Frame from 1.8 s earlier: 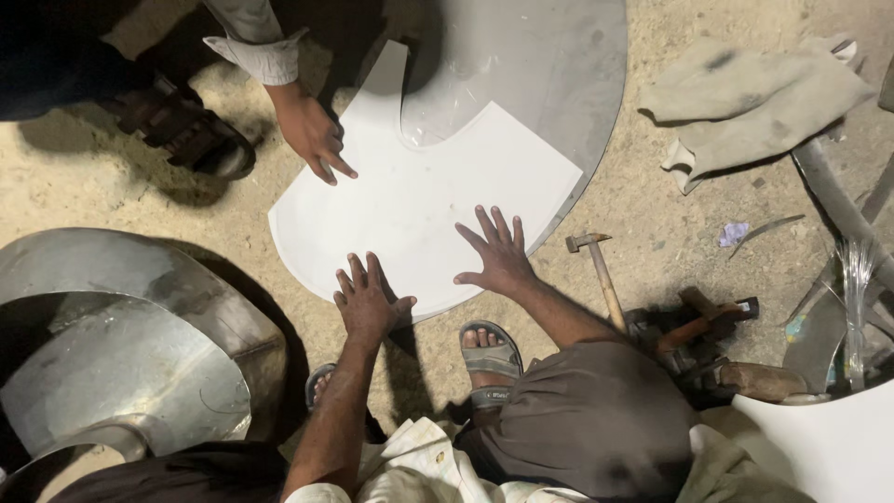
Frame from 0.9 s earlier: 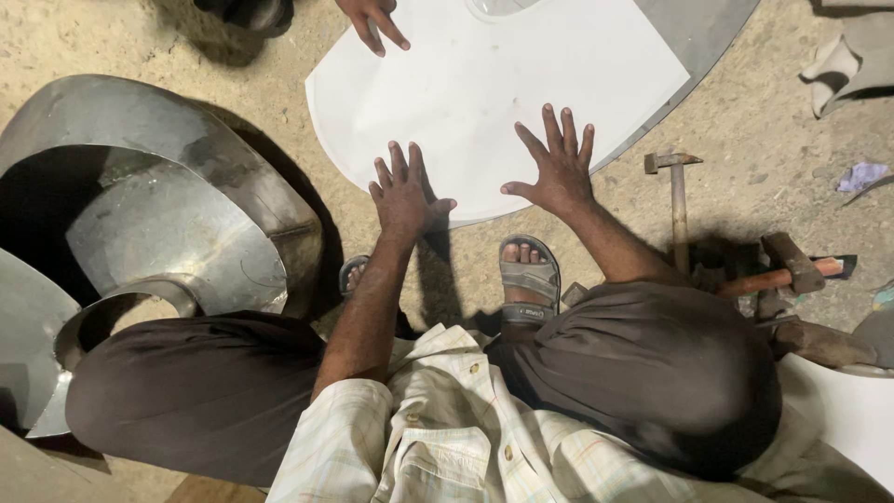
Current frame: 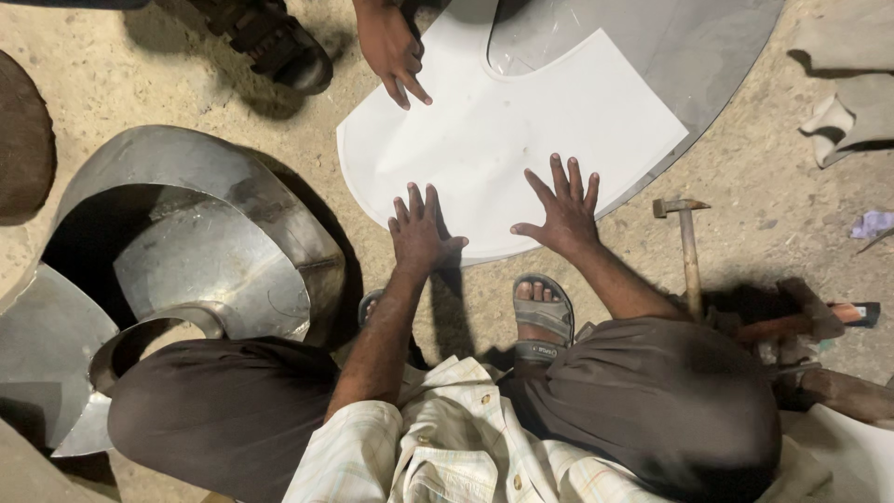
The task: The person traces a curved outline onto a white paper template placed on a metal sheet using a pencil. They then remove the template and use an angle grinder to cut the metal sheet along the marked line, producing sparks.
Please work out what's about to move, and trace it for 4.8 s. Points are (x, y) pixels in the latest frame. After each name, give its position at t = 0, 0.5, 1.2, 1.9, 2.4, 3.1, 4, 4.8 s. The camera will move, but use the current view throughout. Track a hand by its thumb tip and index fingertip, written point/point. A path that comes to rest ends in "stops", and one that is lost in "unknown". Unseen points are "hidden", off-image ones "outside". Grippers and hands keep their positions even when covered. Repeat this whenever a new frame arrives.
spare white pattern sheet: (855, 450) (855, 450) (855, 450) (855, 450) (855, 450) (855, 450) outside outside
left hand: (467, 245)/(427, 186) (460, 245)/(423, 187) (417, 224)/(373, 189) (392, 214)/(364, 192) (440, 222)/(403, 190) (501, 240)/(511, 180) (504, 244)/(513, 177) (503, 248)/(513, 184)
right hand: (515, 235)/(530, 173) (512, 241)/(529, 179) (514, 240)/(533, 179) (514, 239)/(534, 178) (514, 236)/(533, 175) (516, 237)/(534, 174) (774, 467)/(773, 462) (743, 380)/(759, 349)

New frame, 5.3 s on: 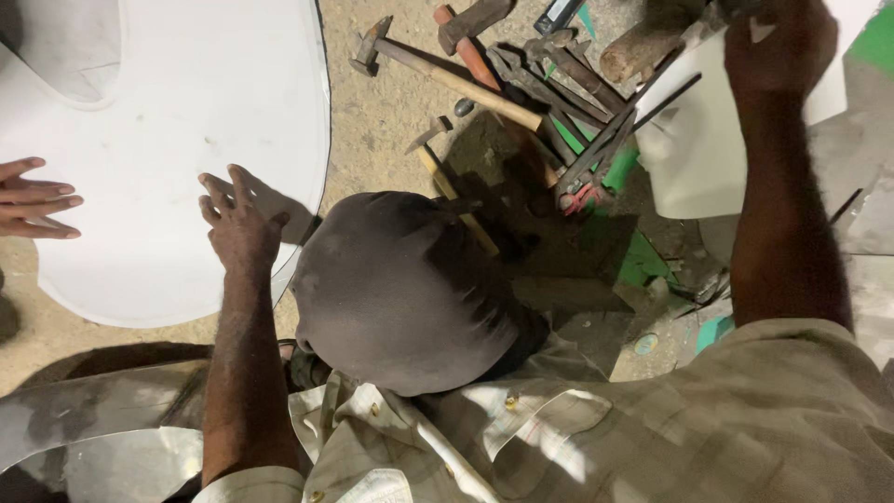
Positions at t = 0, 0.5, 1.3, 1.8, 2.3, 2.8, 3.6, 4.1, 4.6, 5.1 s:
orange pencil with blue end: hidden hidden hidden hidden hidden hidden hidden outside (283, 23) (271, 13)
hammer with orange-red handle: (472, 59) (474, 60) (448, 100) stops
bunch of dark metal snips and tongs: (601, 140) (601, 140) (601, 140) (629, 113) (664, 107) (648, 91) (648, 91) (648, 91) (648, 91) hidden
left hand: (289, 221)/(230, 169) (290, 217)/(230, 164) (289, 216)/(227, 164) (290, 218)/(227, 166) (287, 218)/(224, 165) (287, 218)/(226, 166) (261, 196)/(222, 155) (271, 204)/(231, 140) (266, 181)/(227, 116) (207, 35)/outside
right hand: (744, 34)/(749, 16) (519, 151)/(538, 125) (492, 198)/(493, 175) (551, 121)/(530, 103) (594, 122)/(592, 106) (551, 168)/(553, 148) (557, 90)/(558, 89) outside (286, 51)/(258, 17) (268, 31)/(242, 3)

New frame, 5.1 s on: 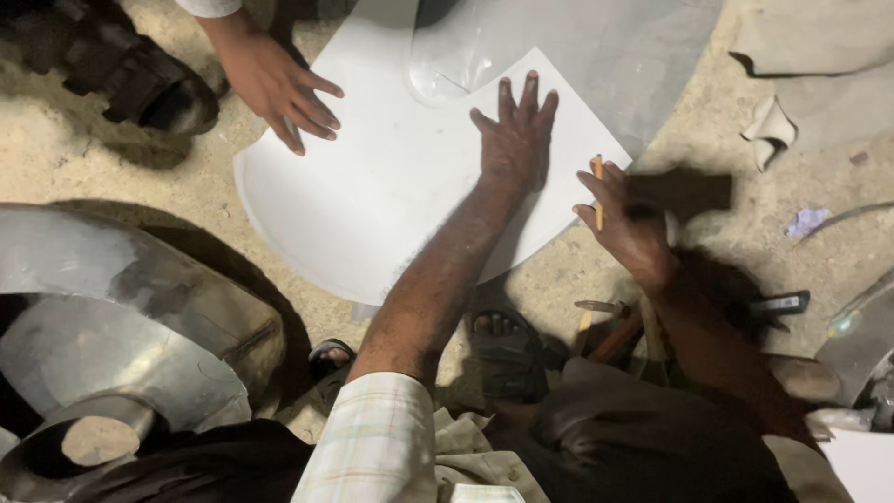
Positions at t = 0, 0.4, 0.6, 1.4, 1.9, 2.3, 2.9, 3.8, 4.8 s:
orange pencil with blue end: (598, 193) (604, 49) (592, 28) (625, 33) (588, 43) (583, 54) (574, 59) (580, 74) (644, 139)
left hand: (536, 157)/(552, 90) (525, 149)/(549, 85) (527, 156)/(550, 85) (532, 154)/(552, 87) (533, 165)/(555, 85) (531, 166)/(557, 85) (530, 172)/(556, 87) (529, 171)/(558, 85) (528, 188)/(553, 96)
right hand: (582, 197)/(586, 170) (604, 59)/(603, 44) (578, 36)/(577, 20) (622, 41)/(631, 14) (579, 50)/(586, 40) (576, 55)/(577, 41) (572, 61)/(568, 46) (579, 75)/(576, 63) (641, 140)/(640, 127)

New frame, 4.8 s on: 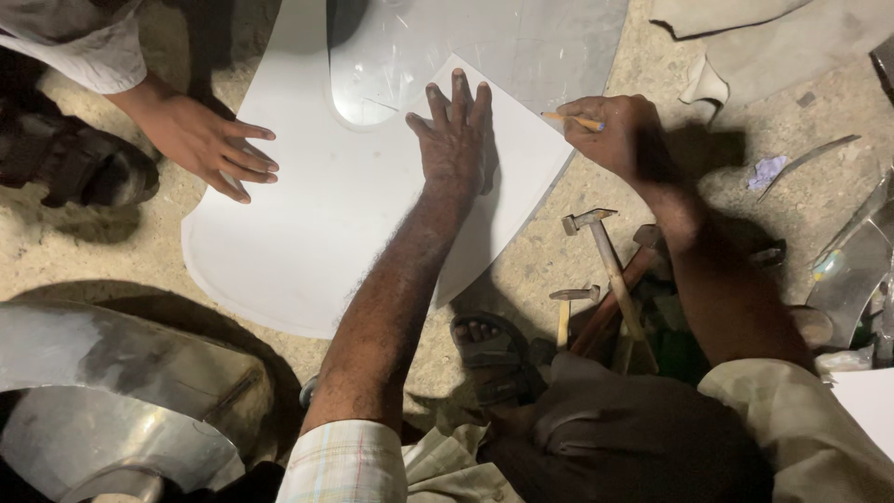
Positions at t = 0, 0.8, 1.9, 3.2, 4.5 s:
orange pencil with blue end: (571, 120) (561, 115) (605, 156) (573, 138) (504, 255)
left hand: (476, 189)/(479, 92) (499, 199)/(550, 165) (495, 198)/(545, 166) (505, 200)/(546, 166) (460, 218)/(466, 183)
right hand: (568, 122)/(566, 109) (558, 121)/(559, 105) (599, 158)/(597, 146) (569, 139)/(573, 128) (507, 255)/(499, 223)

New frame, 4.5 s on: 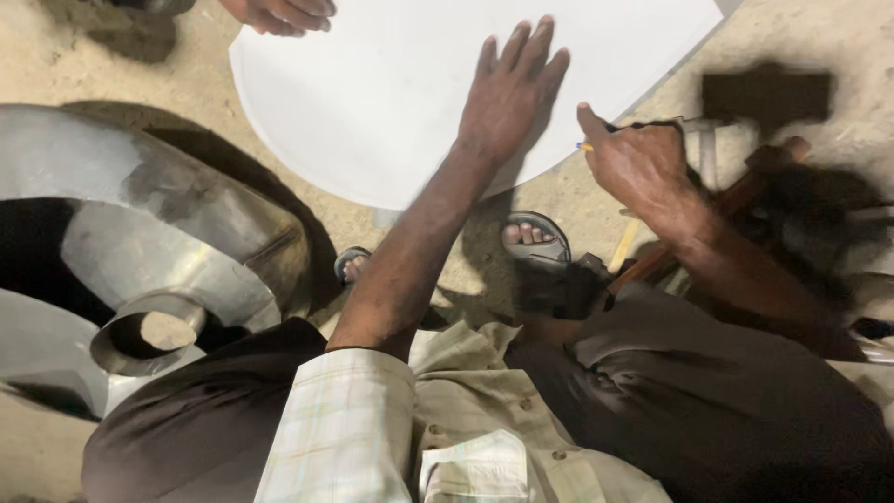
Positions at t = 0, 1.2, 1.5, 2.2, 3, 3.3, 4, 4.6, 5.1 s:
orange pencil with blue end: (585, 147) (582, 136) (582, 135) outside outside outside outside outside outside
left hand: (540, 94)/(563, 46) (462, 128)/(474, 93) (495, 39)/outside (495, 29)/outside stops
right hand: (589, 148)/(590, 106) (592, 131)/(589, 94) (587, 118)/(601, 118) outside outside outside outside outside outside

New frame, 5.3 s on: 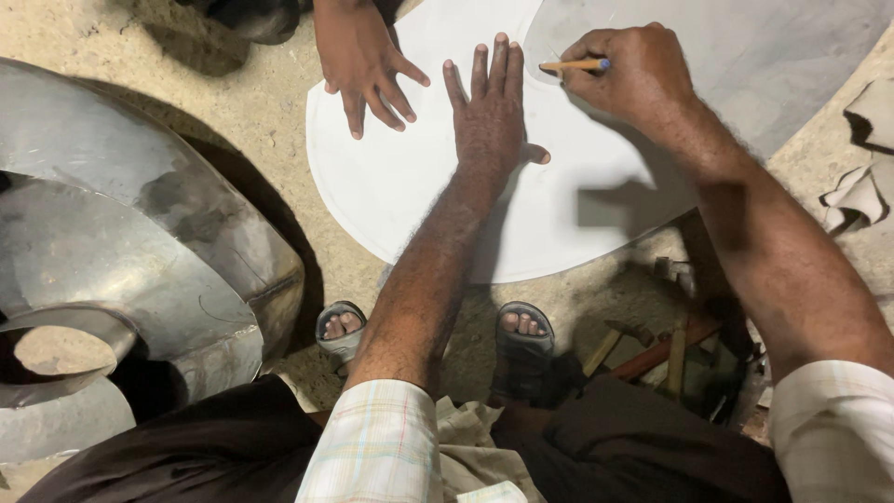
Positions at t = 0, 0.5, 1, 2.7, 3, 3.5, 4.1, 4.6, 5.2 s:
orange pencil with blue end: (574, 64) (566, 69) (572, 65) hidden hidden hidden (701, 231) (701, 231) (721, 252)
left hand: (543, 164)/(511, 48) (543, 165)/(511, 49) (541, 166)/(509, 50) (541, 166)/(506, 51) (540, 168)/(504, 51) (541, 167)/(505, 67) (526, 193)/(543, 106) (427, 252)/(485, 236) (430, 241)/(490, 238)

